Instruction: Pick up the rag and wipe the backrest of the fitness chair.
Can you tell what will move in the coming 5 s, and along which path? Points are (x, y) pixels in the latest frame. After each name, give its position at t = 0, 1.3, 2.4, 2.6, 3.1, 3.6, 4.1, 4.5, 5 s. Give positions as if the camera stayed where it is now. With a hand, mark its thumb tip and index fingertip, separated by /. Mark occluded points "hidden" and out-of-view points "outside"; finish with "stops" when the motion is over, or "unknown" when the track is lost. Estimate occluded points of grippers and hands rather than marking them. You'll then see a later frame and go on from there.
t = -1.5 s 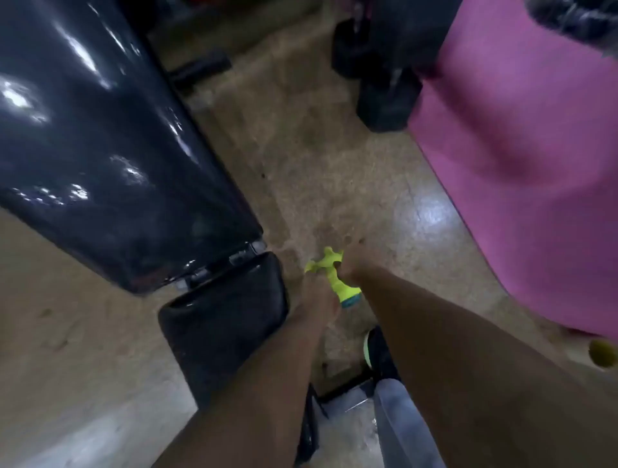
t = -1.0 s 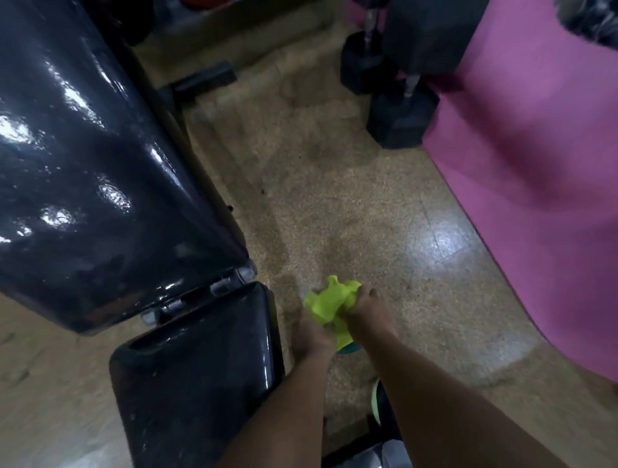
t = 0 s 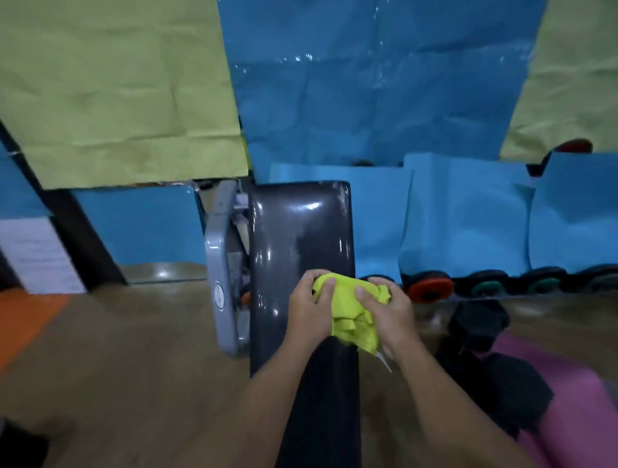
yellow-green rag: (351, 309) (327, 216) (324, 210) (329, 211) (324, 209) (320, 214) (318, 211) (309, 210) (297, 214)
left hand: (329, 280)/(333, 280) (311, 207)/(306, 206) (276, 188)/(276, 192) (271, 188)/(270, 194) (269, 187)/(266, 191) (268, 184)/(265, 188) (263, 186)/(264, 190) stops
right hand: (355, 289)/(364, 287) (332, 186)/(355, 185) (317, 202)/(321, 191) (326, 203)/(328, 191) (314, 197)/(321, 185) (307, 202)/(314, 189) (305, 198)/(311, 186) (296, 198)/(302, 186) (283, 205)/(287, 192)

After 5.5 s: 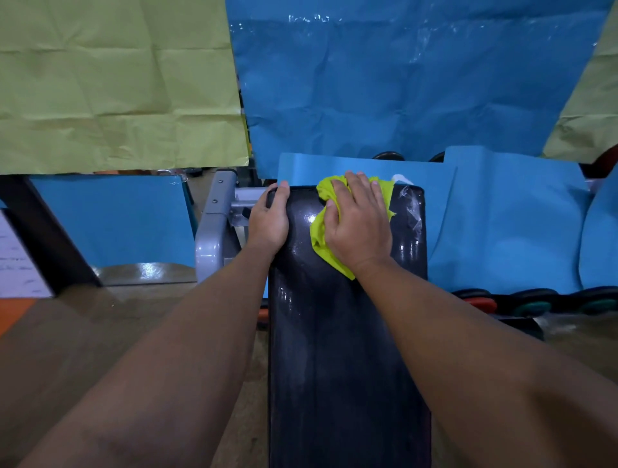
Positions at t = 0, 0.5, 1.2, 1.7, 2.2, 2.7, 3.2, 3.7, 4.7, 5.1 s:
yellow-green rag: (350, 222) (320, 228) (310, 235) (310, 251) (311, 258) (330, 250) (346, 250) (365, 261) (377, 266) (383, 275)
left hand: (287, 183)/(291, 189) (285, 179)/(287, 188) (286, 184)/(295, 195) (281, 181)/(287, 191) (284, 181)/(287, 191) (277, 186)/(284, 195) (280, 180)/(286, 196) (277, 180)/(285, 203) (288, 205)/(293, 220) (288, 207)/(295, 229)
right hand: (334, 200)/(340, 183) (300, 216)/(303, 193) (288, 227)/(292, 199) (285, 248)/(290, 216) (287, 258)/(287, 229) (310, 247)/(307, 220) (321, 247)/(322, 223) (344, 263)/(343, 243) (352, 263)/(354, 236) (359, 274)/(362, 245)

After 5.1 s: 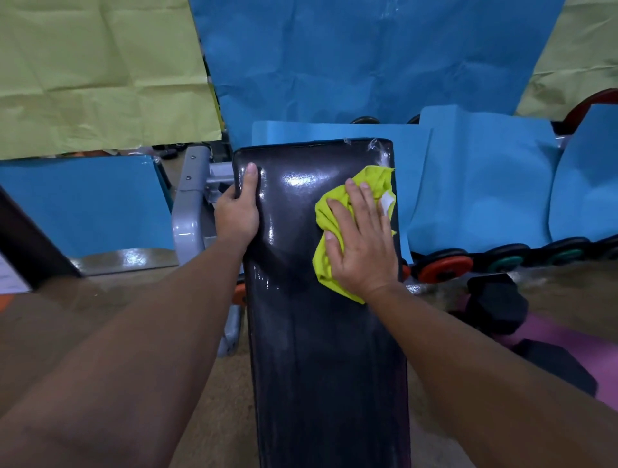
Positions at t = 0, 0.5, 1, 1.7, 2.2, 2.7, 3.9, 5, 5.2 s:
yellow-green rag: (355, 230) (366, 230) (348, 237) (325, 231) (300, 249) (302, 252) (318, 267) (357, 276) (365, 264)
left hand: (255, 167)/(265, 190) (254, 167)/(262, 188) (253, 166)/(263, 192) (250, 168)/(262, 191) (247, 167)/(257, 182) (248, 170)/(249, 177) (269, 197)/(259, 198) (263, 195)/(264, 202) (263, 195)/(265, 203)
right hand: (331, 231)/(334, 201) (344, 226)/(345, 194) (324, 236)/(326, 202) (300, 231)/(302, 199) (281, 255)/(275, 224) (281, 259)/(275, 227) (296, 274)/(294, 245) (329, 277)/(336, 249) (341, 250)/(362, 222)

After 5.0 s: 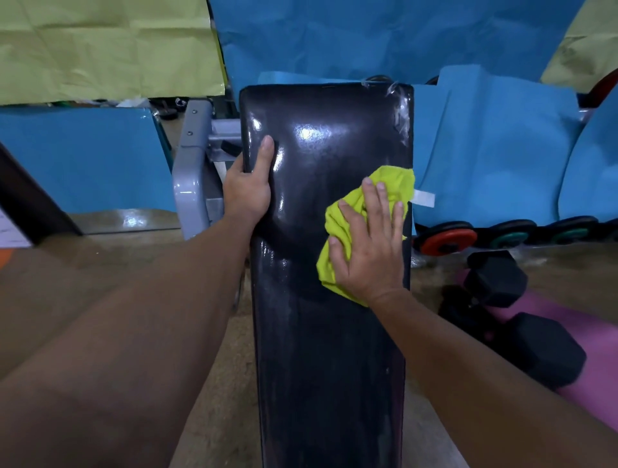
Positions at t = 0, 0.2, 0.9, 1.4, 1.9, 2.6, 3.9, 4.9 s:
yellow-green rag: (366, 232) (375, 221) (378, 227) (369, 217) (359, 220) (357, 224) (310, 241) (289, 259)
right hand: (337, 232)/(346, 203) (351, 204)/(375, 176) (362, 218)/(375, 181) (346, 210)/(358, 170) (332, 219)/(341, 177) (330, 222)/(338, 182) (286, 249)/(283, 207) (272, 274)/(260, 243)

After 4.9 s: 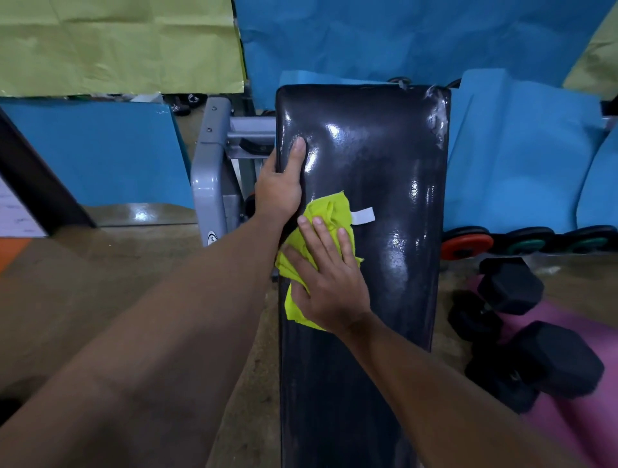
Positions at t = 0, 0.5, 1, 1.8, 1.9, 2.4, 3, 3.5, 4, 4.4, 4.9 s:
yellow-green rag: (318, 259) (344, 260) (367, 248) (384, 258) (394, 262) (409, 253) (400, 268) (403, 270) (396, 273) (386, 274) (379, 273)
left hand: (302, 143)/(300, 149) (306, 178)/(303, 181) (301, 172)/(302, 180) (298, 172)/(307, 189) (297, 172)/(305, 190) (298, 175)/(310, 197) stops
right hand: (301, 272)/(290, 242) (321, 268)/(322, 228) (340, 249)/(349, 206) (357, 261)/(365, 219) (370, 265)/(375, 224) (391, 243)/(409, 205) (373, 269)/(382, 228) (380, 264)/(395, 225) (366, 268)/(381, 228) (352, 272)/(366, 232) (349, 278)/(353, 238)

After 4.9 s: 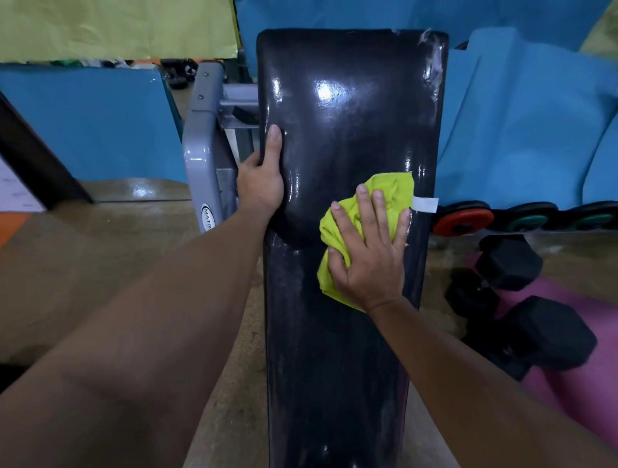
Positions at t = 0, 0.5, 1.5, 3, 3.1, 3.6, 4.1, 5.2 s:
yellow-green rag: (366, 237) (364, 221) (337, 241) (314, 272) (336, 268) (328, 270) (333, 283) (366, 284)
left hand: (280, 130)/(292, 158) (281, 132)/(292, 161) (278, 132)/(288, 155) (286, 171)/(287, 178) (284, 177)/(287, 184) (282, 175)/(292, 198) (280, 176)/(292, 205) (277, 177)/(291, 203)
right hand: (335, 243)/(340, 201) (332, 225)/(341, 181) (312, 250)/(311, 208) (296, 291)/(290, 254) (308, 279)/(314, 242) (295, 270)/(307, 234) (312, 293)/(310, 253) (337, 286)/(342, 250)

